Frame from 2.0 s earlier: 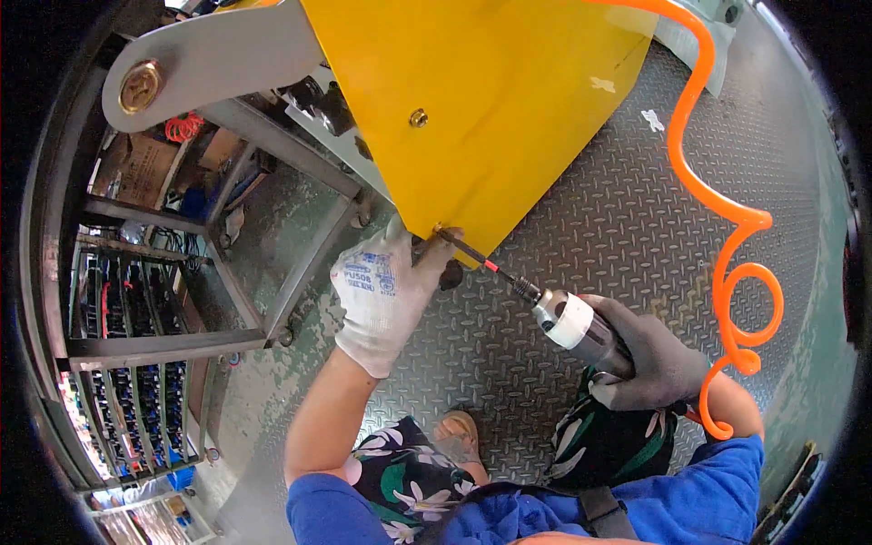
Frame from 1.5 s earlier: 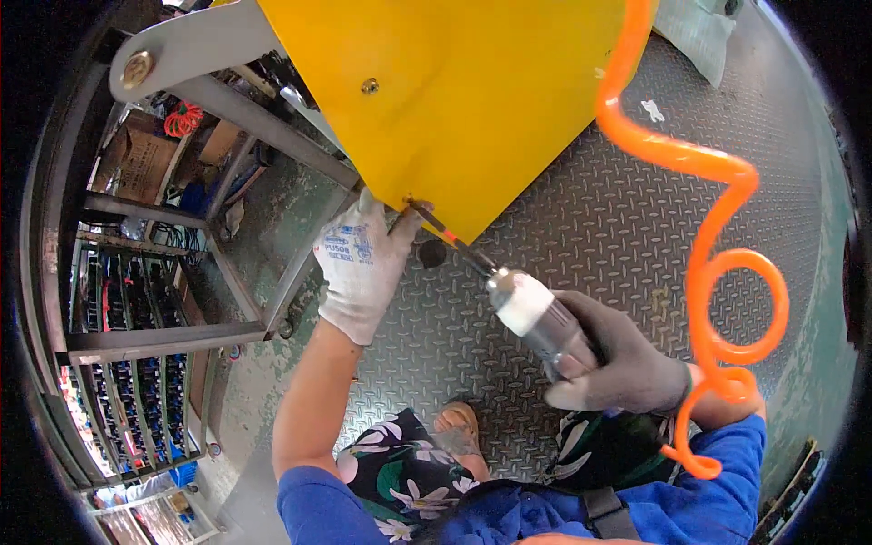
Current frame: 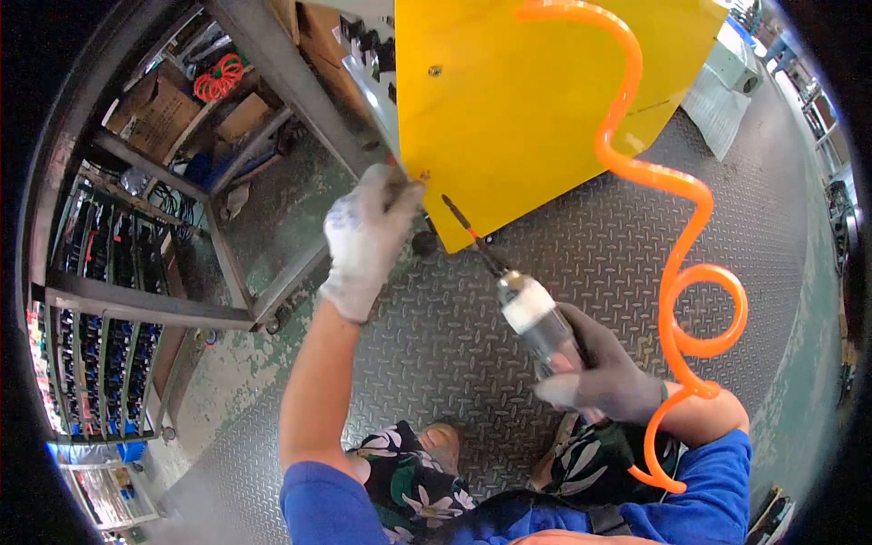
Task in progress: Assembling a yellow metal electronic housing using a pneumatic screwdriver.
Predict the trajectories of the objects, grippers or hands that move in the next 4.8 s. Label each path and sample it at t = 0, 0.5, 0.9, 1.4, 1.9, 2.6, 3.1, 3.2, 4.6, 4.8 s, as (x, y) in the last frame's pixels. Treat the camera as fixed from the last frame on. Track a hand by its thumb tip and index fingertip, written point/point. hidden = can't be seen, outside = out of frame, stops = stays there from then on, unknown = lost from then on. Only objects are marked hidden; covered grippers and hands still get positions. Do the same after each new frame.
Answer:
pneumatic screwdriver with orange coiled hose: (533, 313) (558, 245) (564, 232) (565, 237) (592, 216) (561, 232) (563, 231) (559, 229) (473, 331) (479, 327)
left hand: (419, 184)/(396, 166) (437, 90)/(397, 84) (440, 93)/(399, 76) (436, 101)/(401, 75) (436, 101)/(404, 80) (435, 89)/(404, 87) (432, 95)/(399, 89) (428, 99)/(398, 86) (438, 278)/(446, 302) (449, 272)/(453, 296)
right hand: (534, 389)/(530, 322) (559, 359)/(559, 255) (564, 342)/(569, 239) (564, 350)/(567, 217) (644, 310)/(572, 240) (585, 337)/(552, 257) (591, 340)/(552, 252) (586, 340)/(550, 253) (513, 331)/(503, 344) (518, 330)/(511, 342)

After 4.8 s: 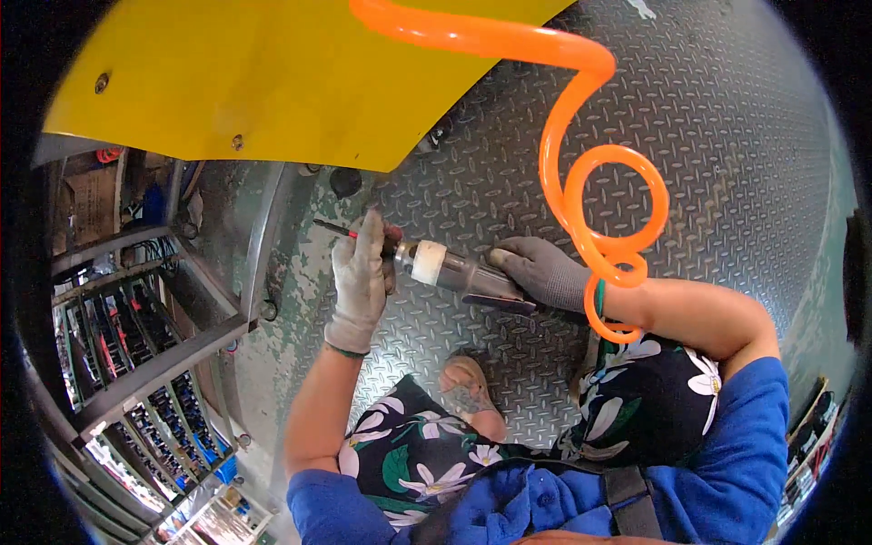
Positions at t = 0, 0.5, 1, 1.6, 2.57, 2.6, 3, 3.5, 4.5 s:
pneumatic screwdriver with orange coiled hose: (437, 266) (432, 255) (461, 252) (473, 260) (473, 256) (472, 257) (476, 249) (475, 212) (517, 166)
small brass screw: hidden hidden hidden hidden hidden hidden hidden (369, 163) (391, 134)
left hand: (372, 215)/(394, 237) (358, 203)/(381, 220) (326, 213)/(361, 219) (331, 224)/(347, 219) (335, 217)/(357, 221) (335, 217)/(357, 221) (334, 202)/(349, 204) (329, 156)/(330, 166) (358, 188)/(358, 182)
right hand: (491, 255)/(491, 266) (481, 264)/(480, 243) (503, 313)/(476, 245) (515, 312)/(491, 254) (524, 305)/(496, 240) (524, 305)/(497, 243) (511, 304)/(486, 224) (510, 258)/(494, 202) (542, 214)/(515, 148)

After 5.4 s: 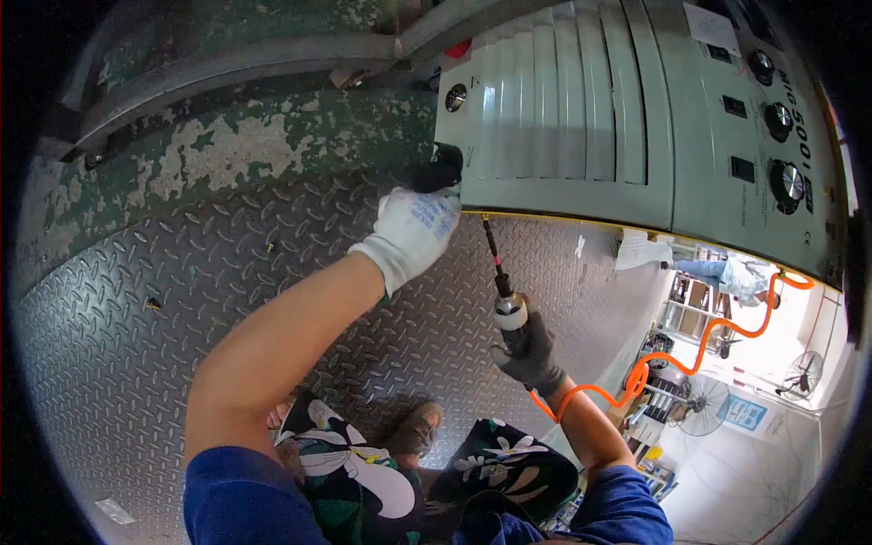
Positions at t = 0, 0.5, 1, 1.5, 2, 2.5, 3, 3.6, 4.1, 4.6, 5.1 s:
pneumatic screwdriver with orange coiled hose: (512, 320) (500, 296) (496, 273) (485, 300) (504, 340) (498, 364) (466, 379) (464, 376) (519, 348) (506, 339) (503, 336)
small brass screw: (484, 217) (466, 177) (458, 142) (460, 161) (476, 218) hidden hidden hidden hidden hidden hidden
left hand: (443, 217)/(441, 204) (430, 112)/(422, 112) (449, 73)/(426, 79) (429, 105)/(426, 100) (434, 147)/(434, 144) (425, 176)/(425, 166) (420, 177)/(420, 160) (418, 177)/(421, 159) (426, 173)/(425, 164) (426, 175)/(424, 162) (434, 247)/(430, 226)
right hand: (492, 350)/(522, 296) (483, 330)/(511, 273) (479, 318)/(510, 252) (465, 350)/(492, 284) (479, 383)/(507, 317) (475, 401)/(497, 336) (445, 416)/(456, 353) (440, 412)/(455, 351) (499, 383)/(517, 322) (488, 366)/(509, 313) (484, 370)/(503, 308)

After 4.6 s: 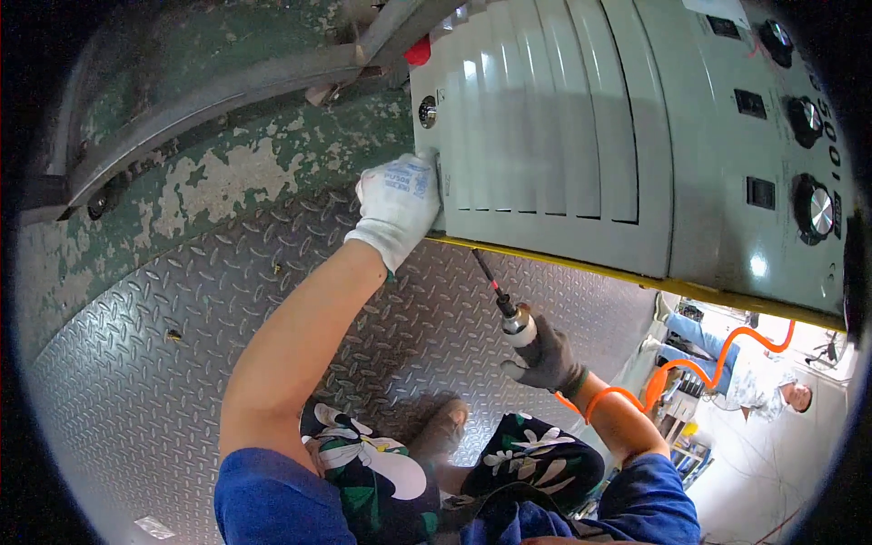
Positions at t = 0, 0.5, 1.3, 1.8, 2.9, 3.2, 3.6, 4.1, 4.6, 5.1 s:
pneumatic screwdriver with orange coiled hose: (522, 335) (518, 333) (507, 339) (513, 342) (452, 409) (450, 395) (446, 386) (453, 386) (449, 379) (451, 345)
left hand: (421, 178)/(418, 165) (433, 253)/(428, 232) (443, 265)/(436, 242) (399, 157)/(396, 173) (243, 331)/(246, 340) (165, 316)/(148, 302) (207, 295)/(203, 291) (272, 265)/(255, 244) (249, 261)/(228, 240) (355, 293)/(341, 279)
right hand: (505, 364)/(522, 309) (501, 369)/(516, 304) (487, 371)/(507, 311) (501, 384)/(507, 324) (467, 443)/(442, 415) (460, 416)/(443, 402) (454, 409)/(440, 398) (459, 411)/(444, 401) (451, 409)/(444, 397) (445, 380)/(432, 354)

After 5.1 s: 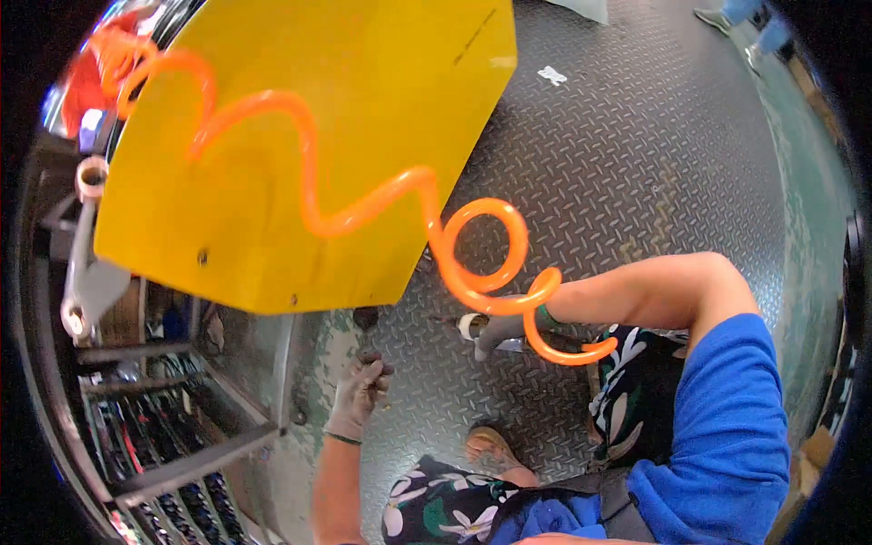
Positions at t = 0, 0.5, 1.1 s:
pneumatic screwdriver with orange coiled hose: (476, 327) (555, 195) (639, 40)
left hand: (376, 359)/(380, 355) (437, 200)/(452, 212) outside
right hand: (481, 355)/(482, 341) (595, 258)/(553, 209) (704, 121)/(629, 15)

